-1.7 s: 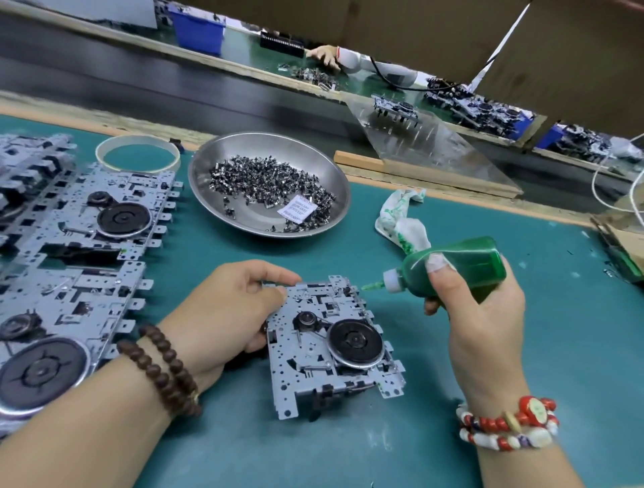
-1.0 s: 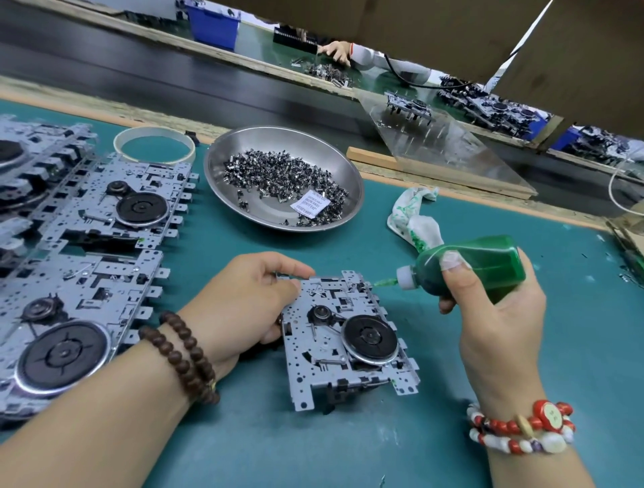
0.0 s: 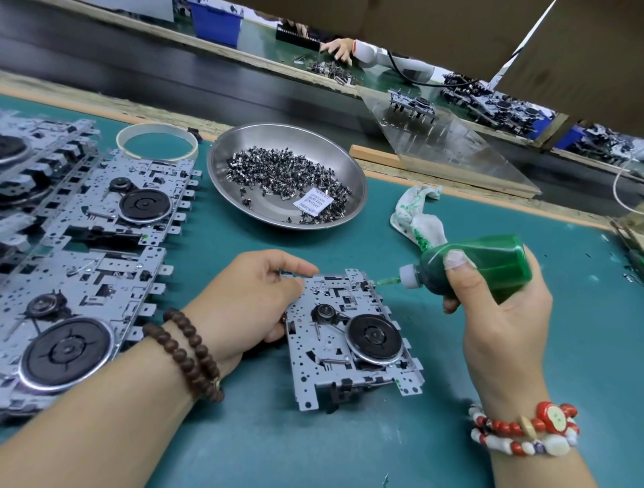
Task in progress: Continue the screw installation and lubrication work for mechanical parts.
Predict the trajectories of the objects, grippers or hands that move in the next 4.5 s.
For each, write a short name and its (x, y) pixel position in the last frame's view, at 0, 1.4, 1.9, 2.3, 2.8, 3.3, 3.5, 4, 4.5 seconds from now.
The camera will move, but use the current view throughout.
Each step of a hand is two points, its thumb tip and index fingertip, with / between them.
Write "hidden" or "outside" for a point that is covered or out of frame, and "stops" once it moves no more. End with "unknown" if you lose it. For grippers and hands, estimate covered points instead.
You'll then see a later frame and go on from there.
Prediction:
green squeeze bottle with nozzle: (472, 265) (475, 266) (471, 266) (476, 266) (476, 266) (447, 270) (425, 275) (427, 275) (410, 277)
left hand: (301, 276)/(317, 272) (302, 276)/(319, 273) (302, 277)/(320, 274) (303, 277)/(320, 276) (302, 275)/(319, 273) (298, 260)/(319, 252) stops
right hand: (450, 258)/(464, 256) (454, 257)/(469, 257) (449, 257)/(464, 261) (453, 256)/(472, 261) (454, 255)/(470, 259) (434, 267)/(424, 258) (408, 270)/(400, 276) (410, 269)/(401, 276) (393, 273)/(388, 276)

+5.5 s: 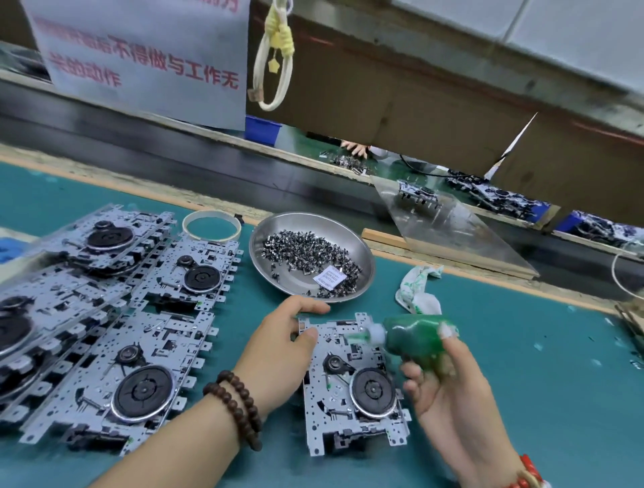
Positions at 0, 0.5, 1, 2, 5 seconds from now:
green squeeze bottle with nozzle: (415, 335) (441, 323) (404, 337) stops
metal cassette mechanism with black flywheel: (351, 382) (354, 295) (363, 232) (431, 223) (426, 210)
metal cassette mechanism with black flywheel: (191, 275) (191, 275) hidden hidden (207, 208)
left hand: (311, 320)/(331, 309) (319, 238)/(338, 225) (328, 198)/(348, 186) (419, 218)/(411, 214) (223, 249)/(221, 155)
right hand: (437, 331)/(405, 328) (404, 341)/(418, 306) (423, 354)/(410, 326) (446, 221)/(445, 229) (275, 272)/(272, 268)

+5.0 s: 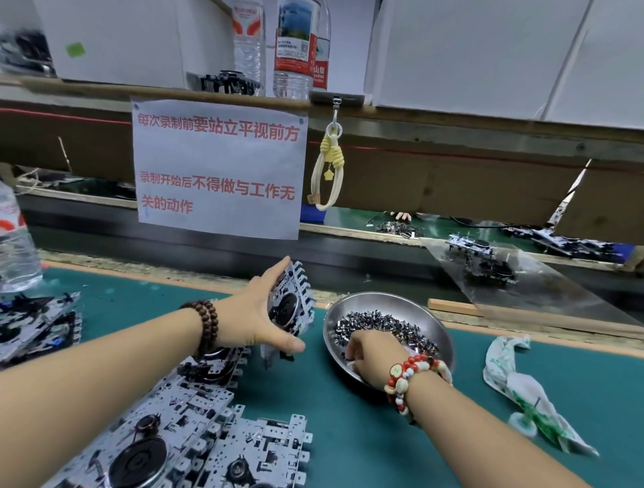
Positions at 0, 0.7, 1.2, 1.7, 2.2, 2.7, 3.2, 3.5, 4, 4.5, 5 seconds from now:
metal cassette mechanism with black flywheel: (288, 308) (345, 333) (379, 415) (407, 487) outside outside outside stops
small metal screw: hidden hidden (388, 344) (421, 417) (431, 447) (419, 438) (419, 437) (418, 438) (419, 432) (414, 438) (410, 447)
left hand: (309, 350)/(294, 256) (376, 374)/(339, 270) outside/(379, 332) outside/(408, 406) outside/(406, 413) (419, 418)/(419, 405) (416, 427)/(418, 435) (417, 430)/(418, 443) (420, 423)/(423, 438) (410, 428)/(415, 438) (400, 431)/(412, 439)
right hand: (351, 360)/(346, 355) (361, 353)/(360, 347) (388, 344)/(392, 344) (424, 414)/(419, 415) (431, 443)/(432, 454) (418, 435)/(417, 441) (420, 440)/(421, 439) (418, 440)/(418, 435) (418, 435)/(414, 426) (417, 438)/(418, 444) (411, 445)/(415, 452)

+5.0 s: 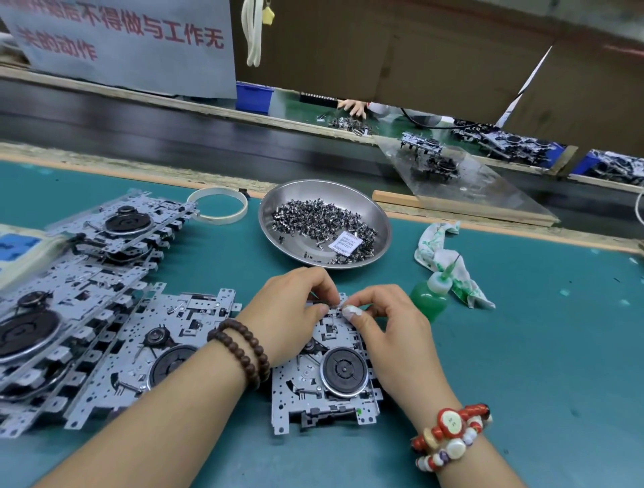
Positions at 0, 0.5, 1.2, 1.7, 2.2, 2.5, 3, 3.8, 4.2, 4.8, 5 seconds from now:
green squeeze bottle with nozzle: (430, 298) (430, 298) (430, 298) (430, 298) (430, 298) (430, 298) (430, 298) (454, 296) (455, 294) (520, 305) (521, 309)
metal cassette mechanism with black flywheel: (326, 366) (326, 365) (325, 366) (327, 367) (330, 371) (328, 370) (330, 368) (380, 383) (382, 381) (394, 353) (396, 357)
left hand: (331, 297)/(341, 301) (331, 295)/(341, 303) (340, 299)/(338, 308) (338, 301)/(339, 309) (345, 305)/(358, 310) (338, 306)/(354, 310) (339, 303)/(352, 309) (388, 305)/(389, 294) (361, 325)/(344, 291) (361, 330)/(353, 302) (361, 330)/(351, 302)
right hand: (341, 308)/(343, 310) (343, 307)/(347, 314) (339, 311)/(336, 311) (340, 314)/(337, 302) (343, 313)/(342, 295) (339, 309)/(341, 293) (365, 339)/(357, 313) (431, 304)/(446, 295) (466, 303)/(447, 297) (542, 284)/(513, 294) (533, 301)/(519, 298)

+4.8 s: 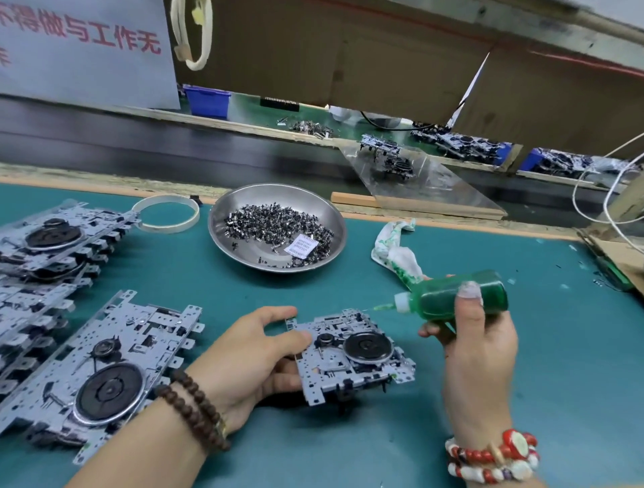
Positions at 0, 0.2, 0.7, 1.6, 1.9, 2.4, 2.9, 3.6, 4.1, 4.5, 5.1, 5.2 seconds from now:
green squeeze bottle with nozzle: (455, 296) (455, 300) (440, 299) (432, 301) (434, 301) (435, 302) (436, 302) (439, 301) (439, 302) (472, 300) (414, 308) (414, 308)
left hand: (312, 332)/(306, 305) (313, 333)/(305, 305) (313, 331)/(305, 303) (312, 328)/(304, 302) (313, 327)/(304, 301) (313, 329)/(304, 300) (314, 329)/(305, 301) (314, 329)/(305, 301) (314, 329)/(307, 301) (318, 330)/(308, 284) (313, 319)/(312, 276) (311, 319)/(312, 276)
right hand: (473, 275)/(453, 285) (465, 291)/(456, 289) (448, 286)/(444, 282) (429, 293)/(435, 287) (430, 294)/(439, 289) (427, 292)/(435, 289) (428, 292)/(437, 291) (430, 290)/(438, 289) (432, 291)/(437, 289) (483, 284)/(463, 294) (414, 293)/(392, 305) (410, 288)/(391, 309)

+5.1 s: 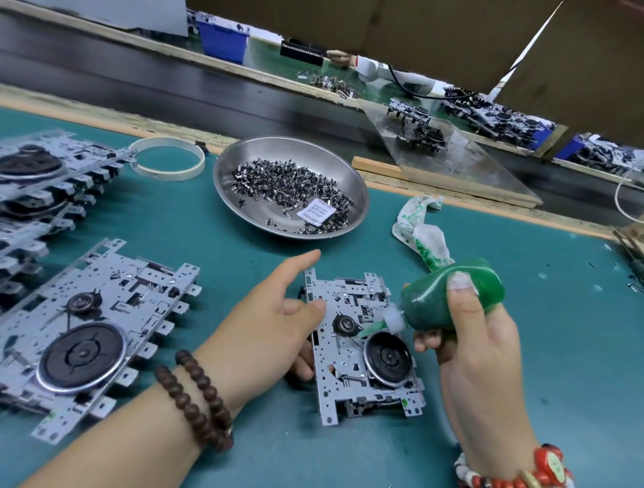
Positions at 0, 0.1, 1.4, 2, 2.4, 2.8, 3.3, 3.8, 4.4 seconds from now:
green squeeze bottle with nozzle: (449, 296) (448, 296) (488, 288) (452, 279) (417, 297) stops
metal cassette mechanism with black flywheel: (361, 344) (362, 343) (362, 336) (353, 215) (402, 152) (445, 153) (433, 155) (435, 141) (435, 141)
left hand: (325, 294)/(329, 245) (324, 294)/(329, 246) (331, 307)/(332, 238) (313, 192)/(312, 119) (376, 123)/(365, 69) (418, 136)/(408, 102) (410, 145)/(399, 128) (415, 119)/(402, 110) (244, 261)/(268, 168)
right hand: (454, 279)/(426, 290) (449, 272)/(422, 293) (524, 277)/(494, 269) (431, 301)/(444, 275) (476, 291)/(456, 274) (486, 158)/(481, 162) (451, 166)/(442, 173) (462, 148)/(468, 149) (273, 149)/(263, 129)

